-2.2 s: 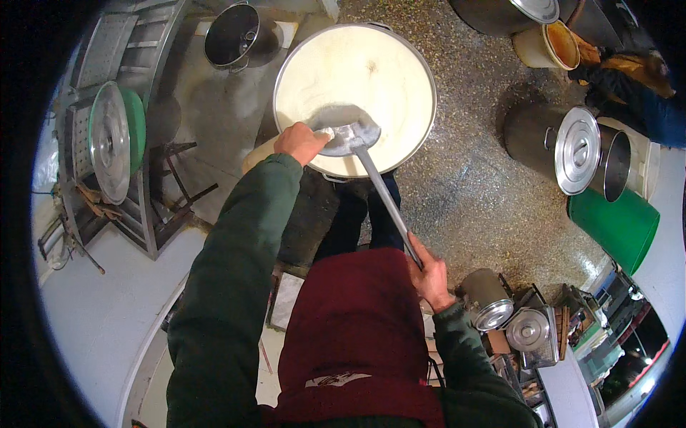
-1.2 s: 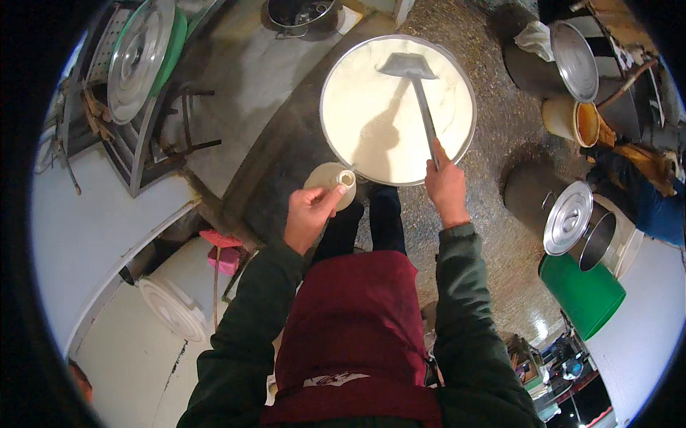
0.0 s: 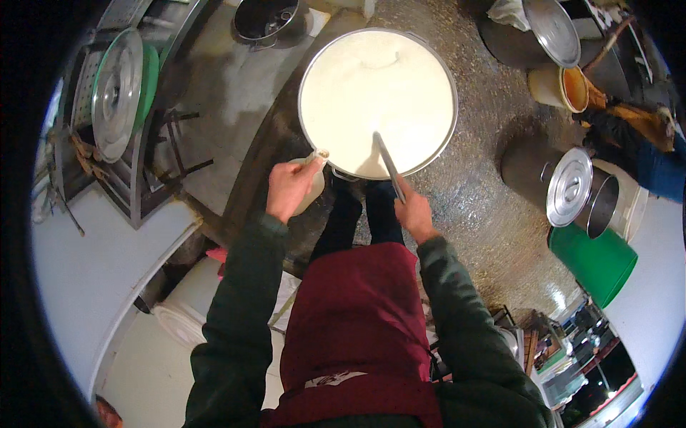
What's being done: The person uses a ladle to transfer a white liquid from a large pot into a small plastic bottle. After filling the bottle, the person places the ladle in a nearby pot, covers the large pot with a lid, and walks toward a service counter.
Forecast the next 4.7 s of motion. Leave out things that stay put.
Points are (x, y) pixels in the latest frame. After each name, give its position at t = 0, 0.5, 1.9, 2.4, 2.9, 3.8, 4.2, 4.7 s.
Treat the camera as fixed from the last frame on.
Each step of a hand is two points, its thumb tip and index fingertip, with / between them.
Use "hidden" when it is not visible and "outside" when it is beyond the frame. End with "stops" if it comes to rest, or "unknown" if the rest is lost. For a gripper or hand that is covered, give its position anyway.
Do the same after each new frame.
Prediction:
long metal ladle: (384, 153) (389, 173) (387, 95) (380, 140) (381, 173) (394, 105) (392, 91) (388, 115)
small translucent plastic bottle: (309, 182) (288, 137) (287, 205) (290, 188) (288, 141) (313, 167) (308, 202) (294, 208)
left hand: (320, 161)/(308, 186) (354, 130)/(331, 136) (291, 209)/(295, 228) (294, 182)/(292, 206) (352, 141)/(330, 142) (315, 157)/(306, 182) (313, 203)/(312, 226) (301, 207)/(300, 226)
right hand: (398, 201)/(399, 176) (412, 267)/(420, 244) (404, 124)/(402, 107) (393, 178)/(391, 152) (401, 258)/(409, 233) (406, 185)/(412, 158) (412, 131)/(412, 110) (400, 139)/(395, 122)

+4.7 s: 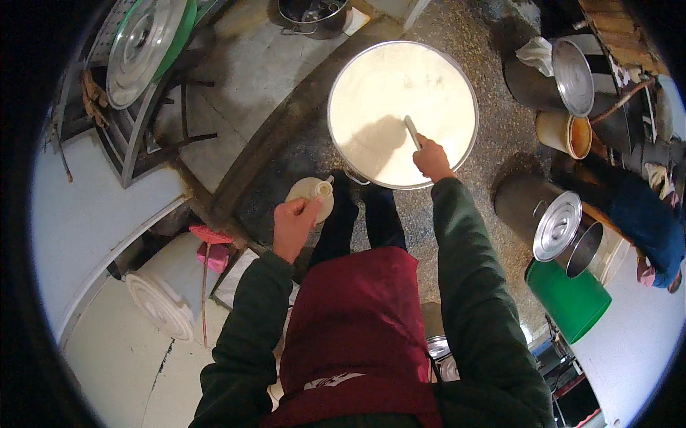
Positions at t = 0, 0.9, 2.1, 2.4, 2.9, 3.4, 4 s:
long metal ladle: (412, 128) (401, 183) (424, 115) (412, 123) (399, 172) (406, 185) (437, 135)
small translucent plastic bottle: (310, 199) (314, 121) (321, 199) (312, 197) (330, 176) (342, 146) (341, 172)
left hand: (318, 199)/(313, 218) (379, 134)/(350, 131) (309, 194)/(306, 216) (301, 202)/(299, 220) (343, 152)/(324, 173) (378, 137)/(351, 137) (332, 150)/(323, 172)
right hand: (419, 153)/(416, 136) (405, 279)/(416, 257) (423, 148)/(423, 136) (415, 151)/(412, 135) (397, 221)/(404, 196) (399, 278)/(414, 255) (424, 224)/(440, 201)

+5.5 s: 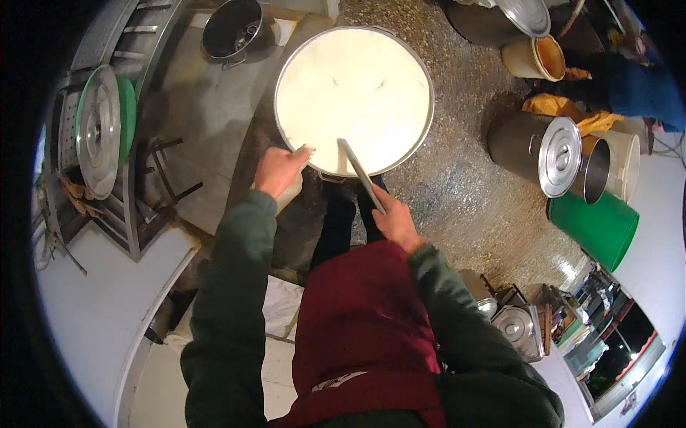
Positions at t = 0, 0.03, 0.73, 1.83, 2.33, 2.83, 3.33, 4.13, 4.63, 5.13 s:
long metal ladle: (356, 165) (356, 167) (364, 148) (366, 103) (363, 149) (367, 171) (374, 130) (370, 94) (361, 128) (364, 169)
small translucent plastic bottle: (289, 186) (289, 185) (240, 124) (279, 228) (283, 206) (261, 152) (289, 146) (290, 219) (278, 211) (258, 158)
left hand: (309, 153)/(294, 171) (314, 150)/(297, 165) (309, 105)/(286, 113) (284, 226)/(287, 246) (296, 180)/(288, 195) (334, 140)/(311, 138) (299, 125)/(280, 148) (298, 220)/(295, 240) (285, 195)/(280, 213) (327, 143)/(307, 143)
right hand: (375, 209)/(374, 182) (377, 218)/(377, 191) (404, 253)/(407, 227) (384, 125)/(378, 111) (381, 186)/(379, 162) (406, 257)/(408, 231) (410, 241)/(415, 213) (389, 127)/(385, 108) (372, 151)/(369, 130) (390, 235)/(392, 209)

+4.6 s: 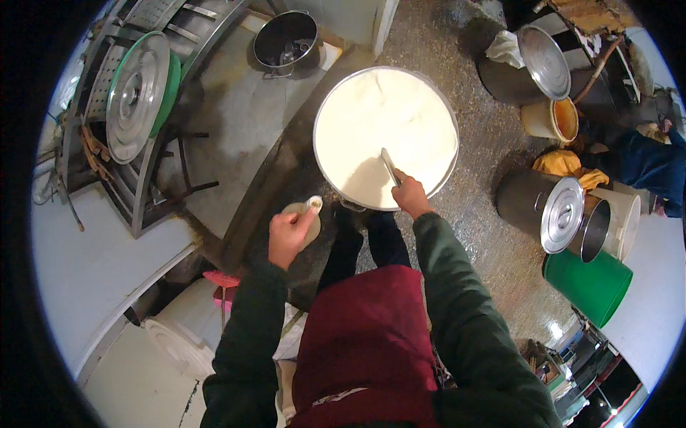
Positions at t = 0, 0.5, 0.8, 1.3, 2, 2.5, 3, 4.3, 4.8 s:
long metal ladle: (389, 164) (387, 202) (391, 203) (407, 155) (402, 126) (391, 158) (394, 202) (402, 125) (396, 132)
small translucent plastic bottle: (303, 224) (292, 171) (292, 139) (325, 153) (327, 231) (314, 220) (315, 181) (315, 216) (291, 239)
left hand: (313, 210)/(303, 226) (358, 171)/(338, 167) (359, 150)/(341, 142) (345, 138)/(322, 148) (337, 238)/(329, 256) (322, 225)/(316, 244) (361, 166)/(339, 170) (317, 210)/(311, 234) (294, 232)/(292, 255)
right hand: (396, 188)/(395, 167) (401, 267)/(407, 243) (408, 294)/(415, 271) (420, 252)/(428, 227) (418, 157)/(415, 141) (399, 181)/(398, 164) (407, 260)/(412, 237) (418, 173)/(418, 155) (405, 158)/(403, 142)

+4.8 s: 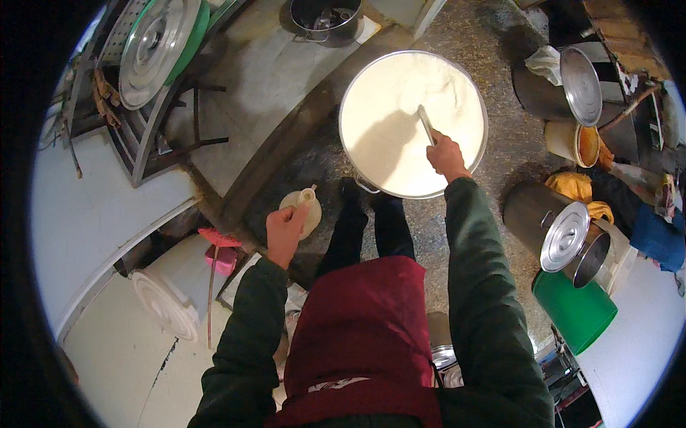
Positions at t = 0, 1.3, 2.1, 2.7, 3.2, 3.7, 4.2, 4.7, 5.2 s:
long metal ladle: (426, 121) (425, 180) (438, 119) (420, 132) (407, 181) (417, 183) (437, 135) (437, 115) (428, 123)
small translucent plastic bottle: (301, 212) (367, 133) (336, 200) (326, 197) (315, 152) (325, 95) (354, 144) (343, 196) (322, 197)
left hand: (305, 205)/(298, 228) (396, 123)/(372, 126) (337, 193)/(325, 216) (336, 185)/(318, 204) (380, 156)/(357, 153) (388, 126)/(373, 113) (376, 130)/(354, 141) (362, 201)/(339, 213) (351, 199)/(330, 213)
right hand: (431, 149)/(430, 132) (422, 290)/(435, 269) (440, 171)/(445, 146) (424, 158)/(423, 138) (409, 233)/(417, 207) (416, 283)/(429, 260) (431, 228)/(444, 204) (446, 161)/(448, 141) (435, 147)/(433, 135)

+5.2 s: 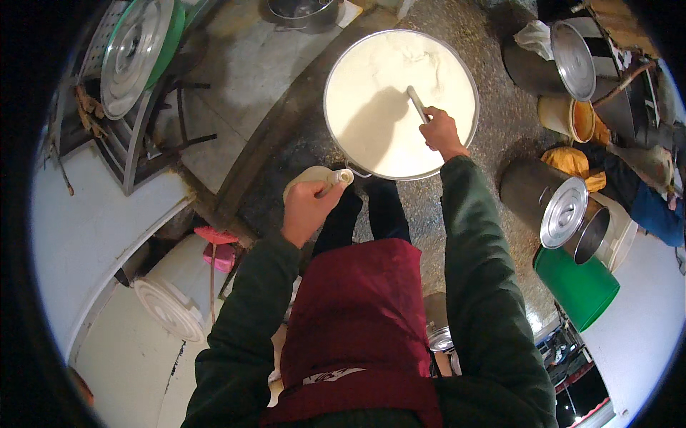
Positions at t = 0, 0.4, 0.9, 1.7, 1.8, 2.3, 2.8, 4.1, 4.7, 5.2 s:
long metal ladle: (416, 102) (401, 139) (395, 172) (423, 107) (423, 106) (419, 91) (410, 114) (416, 147) (423, 105) (415, 98)
small translucent plastic bottle: (311, 185) (294, 165) (301, 105) (328, 138) (331, 156) (316, 195) (310, 186) (292, 85) (326, 177) (294, 187)
left hand: (341, 186)/(320, 201) (357, 152)/(332, 163) (371, 127)/(359, 116) (345, 121)/(323, 142) (340, 143)/(323, 164) (329, 193)/(315, 213) (326, 174)/(311, 189) (363, 86)/(337, 86) (330, 161)/(320, 186) (299, 174)/(292, 200)
right hand: (425, 126)/(422, 114) (407, 169)/(408, 150) (405, 248)/(412, 226) (424, 206)/(436, 183) (424, 190)/(435, 166) (431, 132)/(432, 113) (417, 140)/(415, 122) (425, 264)/(436, 239) (429, 165)/(436, 143) (426, 128)/(423, 113)

